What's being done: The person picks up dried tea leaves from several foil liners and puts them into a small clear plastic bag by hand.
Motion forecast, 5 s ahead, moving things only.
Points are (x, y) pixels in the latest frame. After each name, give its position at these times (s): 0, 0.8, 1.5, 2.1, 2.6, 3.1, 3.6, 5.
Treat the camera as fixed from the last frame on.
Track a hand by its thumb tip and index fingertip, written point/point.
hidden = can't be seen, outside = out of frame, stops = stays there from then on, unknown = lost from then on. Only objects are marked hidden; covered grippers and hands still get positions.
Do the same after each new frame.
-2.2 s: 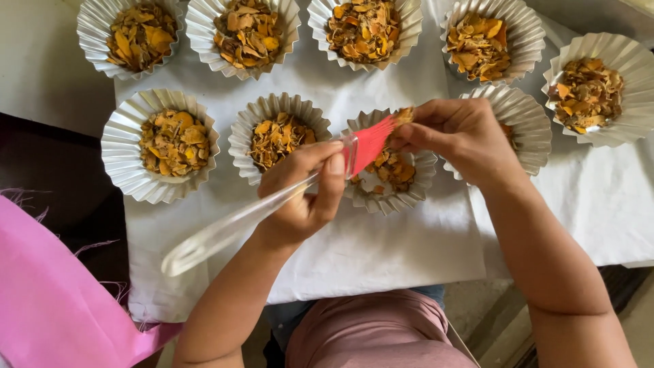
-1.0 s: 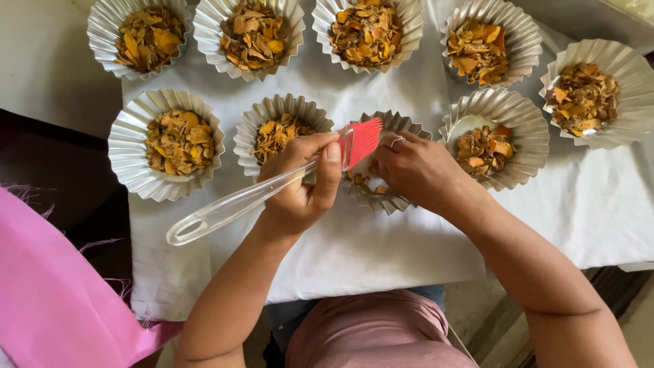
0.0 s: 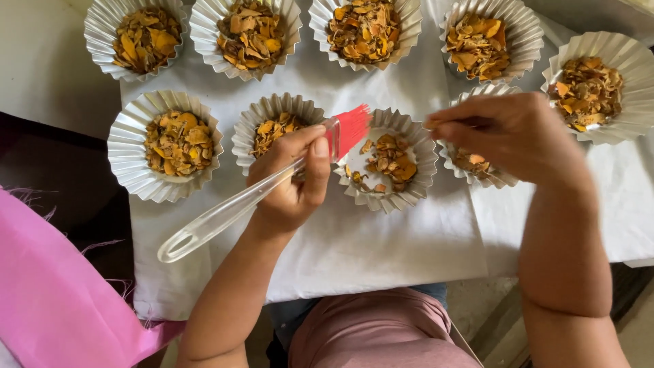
red silicone brush with clear handle: (276, 179) (286, 187) (309, 195) (290, 183) (283, 187) (280, 191) (289, 179) (292, 192)
left hand: (320, 145)/(318, 129) (329, 150)/(334, 139) (358, 168)/(361, 159) (337, 153)/(336, 139) (333, 152)/(337, 142) (331, 162)/(337, 148) (342, 157)/(342, 143) (345, 162)/(349, 152)
right hand: (441, 133)/(434, 119) (386, 167)/(390, 167) (399, 164)/(404, 128) (397, 167)/(399, 139) (389, 160)/(386, 148) (410, 134)/(407, 118) (494, 115)/(497, 97) (402, 123)/(403, 111)

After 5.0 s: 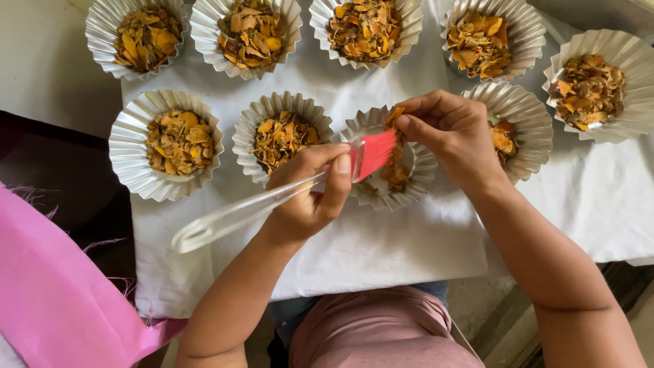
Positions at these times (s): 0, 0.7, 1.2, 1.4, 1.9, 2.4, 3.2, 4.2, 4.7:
red silicone brush with clear handle: (290, 190) (289, 182) (278, 180) (280, 179) (307, 173) (289, 176) (280, 174) (295, 189) (287, 177)
left hand: (343, 160)/(347, 150) (339, 156)/(338, 142) (330, 146)/(333, 138) (330, 147)/(333, 139) (350, 159)/(354, 148) (340, 153)/(340, 139) (335, 148)/(339, 139) (347, 159)/(350, 144) (339, 154)/(338, 139)
right hand: (400, 121)/(402, 109) (476, 100)/(477, 101) (368, 176)/(380, 161) (373, 162)/(381, 154) (402, 143)/(399, 124) (463, 133)/(455, 106) (393, 189)/(394, 161) (400, 127)/(401, 108) (480, 129)/(486, 116)

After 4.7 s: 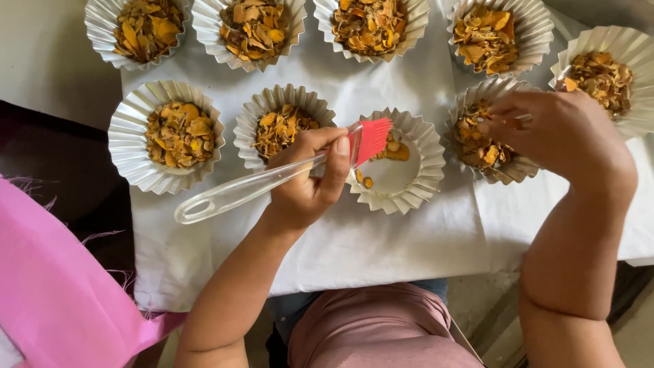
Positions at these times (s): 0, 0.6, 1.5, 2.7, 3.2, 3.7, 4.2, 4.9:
red silicone brush with clear handle: (290, 171) (283, 172) (317, 193) (281, 175) (281, 173) (310, 173) (289, 177) (277, 177)
left hand: (344, 148)/(343, 133) (336, 141)/(338, 131) (372, 164)/(374, 151) (331, 138)/(334, 130) (332, 138)/(336, 131) (351, 156)/(355, 146) (337, 150)/(339, 136) (330, 143)/(332, 134)
right hand: (486, 126)/(492, 113) (390, 159)/(392, 165) (410, 128)/(399, 108) (374, 167)/(377, 160) (402, 158)/(402, 165) (414, 128)/(409, 120) (480, 120)/(474, 102) (422, 144)/(418, 139)

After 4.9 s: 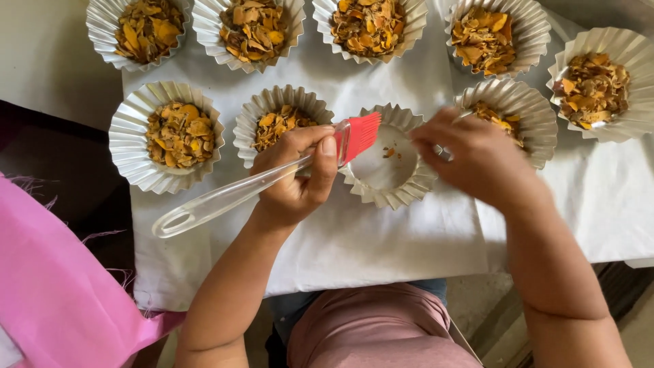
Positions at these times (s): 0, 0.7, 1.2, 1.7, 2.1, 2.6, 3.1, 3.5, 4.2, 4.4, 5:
red silicone brush with clear handle: (274, 175) (305, 187) (275, 178) (280, 175) (283, 187) (279, 180) (280, 181) (262, 181) (268, 167) (277, 150) (283, 147)
fluted foil liner: (388, 155) (388, 155) (388, 155) (388, 155) (388, 155) (388, 155) (388, 155) (389, 157) (266, 232) (260, 230) (260, 230)
left hand: (327, 142)/(329, 132) (350, 157)/(353, 148) (321, 144)/(324, 135) (326, 139)/(330, 131) (334, 152)/(337, 141) (325, 149)/(324, 133) (325, 145)/(325, 130) (311, 143)/(314, 121) (279, 133)/(294, 99) (291, 132)/(300, 91) (247, 151)/(295, 103)
right hand: (420, 143)/(416, 138) (398, 147)/(396, 142) (401, 148)/(402, 135) (352, 164)/(362, 163) (386, 132)/(384, 137) (504, 121)/(518, 126) (449, 166)/(441, 134) (409, 207)/(411, 199) (317, 257)/(301, 252) (339, 257)/(306, 252) (556, 127)/(573, 97)

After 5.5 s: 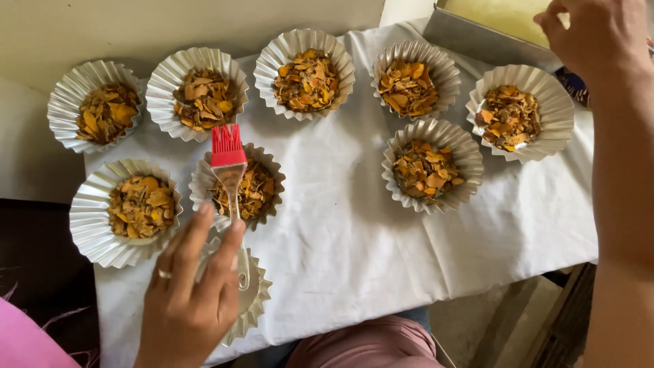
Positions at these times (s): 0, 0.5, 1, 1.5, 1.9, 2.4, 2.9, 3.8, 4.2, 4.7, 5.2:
fluted foil liner: (432, 166) (432, 166) (424, 172) (343, 216) (344, 190) stops
small clear plastic bag: hidden hidden (446, 132) (419, 198) (374, 201) (383, 195) (383, 200) (403, 166) (389, 171) (397, 166) (379, 173)
left hand: (228, 255)/(235, 224) (318, 289)/(325, 262) (395, 201)/(394, 205) (318, 265)/(321, 237) (352, 218)/(349, 228) (365, 213)/(356, 207) (356, 215)/(374, 193) (318, 209)/(331, 199) (327, 185)/(338, 181) (321, 179)/(322, 175) (354, 170)/(351, 163)

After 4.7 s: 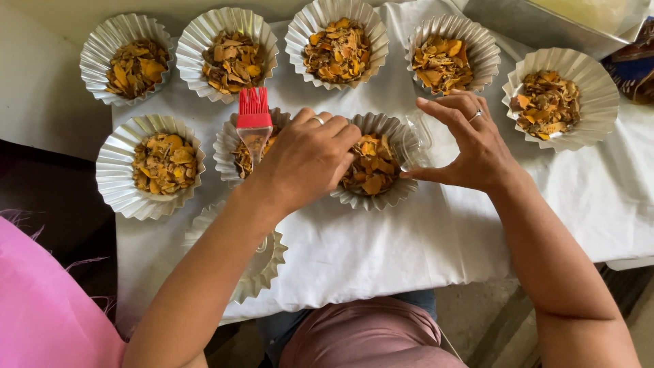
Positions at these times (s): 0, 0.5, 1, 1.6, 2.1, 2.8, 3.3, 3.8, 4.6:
small clear plastic bag: (427, 142) (408, 148) (412, 143) (427, 138) (423, 139) (414, 145) (423, 142) (451, 121) (433, 136)
left hand: (348, 150)/(349, 146) (384, 142)/(381, 135) (396, 127)/(400, 135) (363, 173)/(370, 152) (364, 155)/(366, 144) (398, 144)/(397, 99) (410, 173)/(393, 145) (372, 150)/(373, 147) (357, 154)/(361, 142)
right hand: (405, 170)/(418, 101) (387, 178)/(407, 104) (385, 172)/(417, 97) (401, 167)/(428, 92) (399, 168)/(422, 96) (387, 175)/(415, 98) (398, 177)/(425, 100) (420, 155)/(465, 80) (403, 170)/(435, 97)

